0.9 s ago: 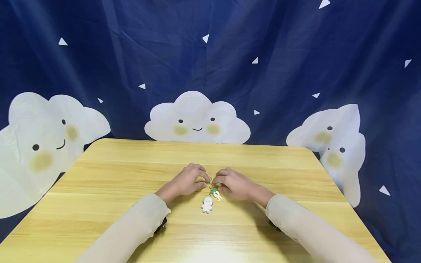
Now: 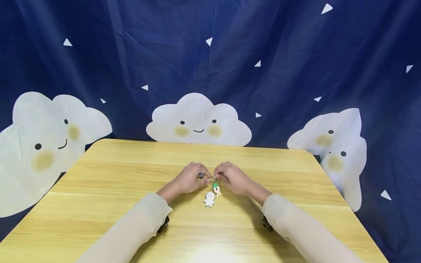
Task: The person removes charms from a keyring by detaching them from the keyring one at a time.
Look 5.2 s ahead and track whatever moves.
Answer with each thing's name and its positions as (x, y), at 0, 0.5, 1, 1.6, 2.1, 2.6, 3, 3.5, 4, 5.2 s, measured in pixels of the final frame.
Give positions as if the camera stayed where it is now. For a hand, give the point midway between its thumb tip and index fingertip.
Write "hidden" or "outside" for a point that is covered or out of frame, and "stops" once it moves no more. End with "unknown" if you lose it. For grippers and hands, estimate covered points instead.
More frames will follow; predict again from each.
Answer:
keyring with astronaut charm, blue charm and key: (210, 187) (215, 172) (216, 160) (212, 162) (215, 163) (217, 163) (214, 162) (211, 163) (212, 160) (216, 159)
small green and white charm: (216, 188) (219, 171) (220, 160) (216, 165) (218, 160) (221, 160) (216, 159) (216, 158) (215, 157) (219, 158)
left hand: (209, 181) (212, 167) (212, 153) (211, 148) (212, 148) (214, 149) (212, 148) stops
right hand: (215, 178) (217, 164) (219, 153) (217, 153) (217, 153) (219, 152) (216, 154) (212, 157) (215, 154) (221, 152)

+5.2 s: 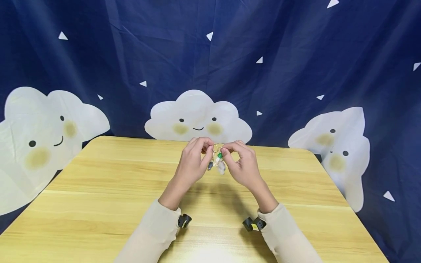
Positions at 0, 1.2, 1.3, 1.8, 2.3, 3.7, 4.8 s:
small green and white charm: (219, 157) (218, 157) (218, 157) (220, 157) (221, 156) (210, 160) (218, 159)

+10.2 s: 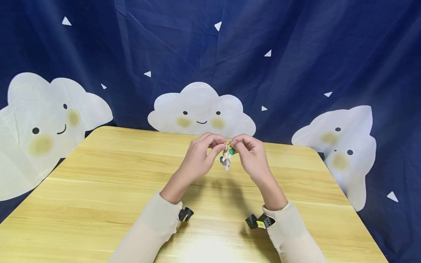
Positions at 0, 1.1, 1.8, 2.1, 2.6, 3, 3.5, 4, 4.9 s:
keyring with astronaut charm, blue charm and key: (226, 156) (220, 158) (213, 160) (216, 164) (220, 157) (213, 158) (212, 161) (217, 156) (216, 160)
left hand: (224, 144) (221, 145) (218, 145) (218, 148) (219, 142) (218, 141) (219, 142) (219, 139) (215, 142)
right hand: (231, 145) (229, 150) (224, 156) (224, 157) (226, 150) (225, 152) (224, 153) (229, 146) (222, 152)

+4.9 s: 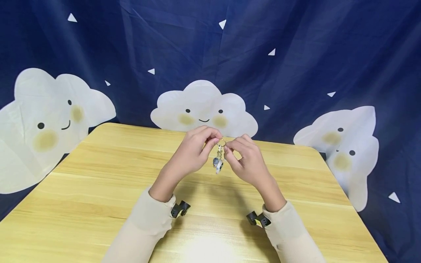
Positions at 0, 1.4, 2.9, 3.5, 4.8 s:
right hand: (225, 150) (230, 144) (232, 147) (230, 146) (229, 147)

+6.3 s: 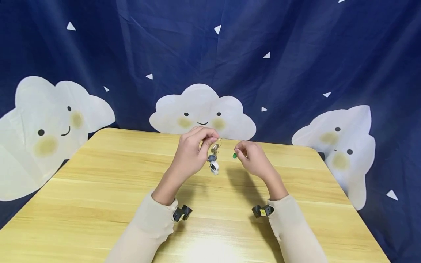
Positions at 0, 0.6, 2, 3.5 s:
small green and white charm: (235, 156) (239, 170) (236, 164) (238, 160)
right hand: (234, 152) (237, 164) (239, 157) (218, 150)

